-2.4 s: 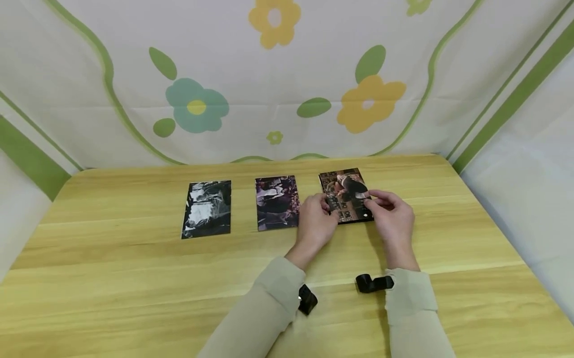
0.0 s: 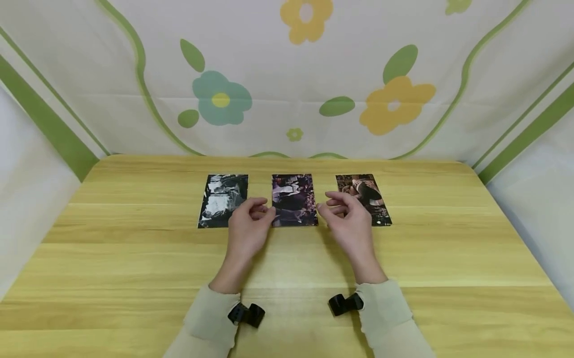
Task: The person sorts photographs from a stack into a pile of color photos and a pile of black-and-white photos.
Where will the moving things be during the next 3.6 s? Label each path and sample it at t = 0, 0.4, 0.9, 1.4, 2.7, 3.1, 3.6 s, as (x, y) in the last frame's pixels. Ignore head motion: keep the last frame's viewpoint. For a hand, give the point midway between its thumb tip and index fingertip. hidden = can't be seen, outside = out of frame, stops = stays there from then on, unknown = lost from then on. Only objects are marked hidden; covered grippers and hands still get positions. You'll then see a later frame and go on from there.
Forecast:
right hand: (323, 201) (319, 204) (316, 208) (314, 210) (313, 209) (313, 202) (309, 198)

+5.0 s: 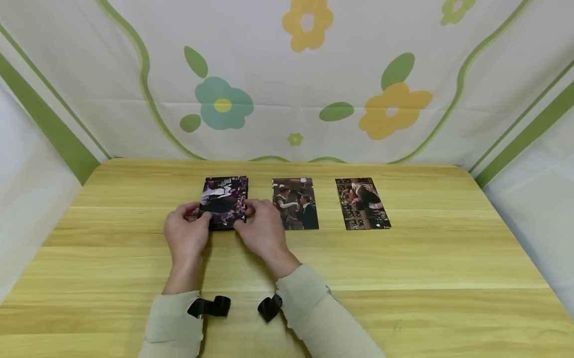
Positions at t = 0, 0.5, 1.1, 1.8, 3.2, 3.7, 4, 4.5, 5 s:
left hand: (201, 208) (204, 212) (204, 211) (226, 199) (278, 213) stops
right hand: (239, 213) (240, 215) (240, 215) (248, 214) (317, 212) (316, 213) (313, 214) (312, 214) (332, 205)

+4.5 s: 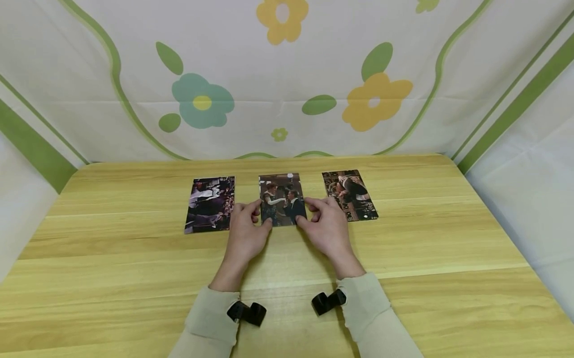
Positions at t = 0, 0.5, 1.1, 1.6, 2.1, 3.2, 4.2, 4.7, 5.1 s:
left hand: (264, 211) (264, 211) (302, 208) (353, 218) (356, 218) (348, 214) (189, 215) (189, 218) (188, 213)
right hand: (300, 209) (319, 200) (363, 197) (371, 203) (375, 203) (377, 199) (227, 214) stops

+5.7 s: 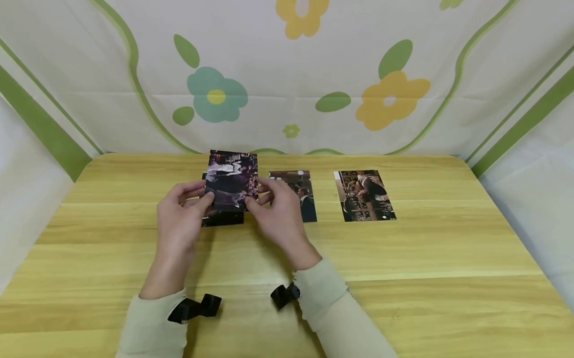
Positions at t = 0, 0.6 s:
purple-toned color photo: (231, 180) (287, 180)
left hand: (206, 188) (264, 190)
right hand: (249, 190) (306, 185)

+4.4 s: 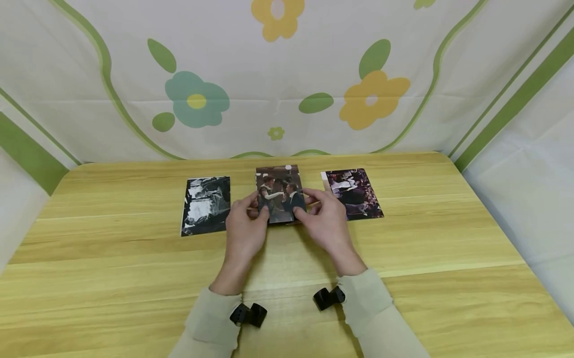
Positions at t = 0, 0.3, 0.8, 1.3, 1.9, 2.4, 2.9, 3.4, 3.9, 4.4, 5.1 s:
color photo of two men facing each other: (281, 194) (281, 183) (299, 182) (353, 180) (351, 194) stops
left hand: (260, 200) (257, 190) (278, 190) (336, 186) (333, 199) (335, 200) (287, 195) (250, 209) (256, 208) (263, 208) (255, 198)
right hand: (299, 199) (300, 190) (320, 186) (376, 180) (370, 195) (374, 190) (342, 187) (304, 201) (299, 205) (295, 206) (296, 196)

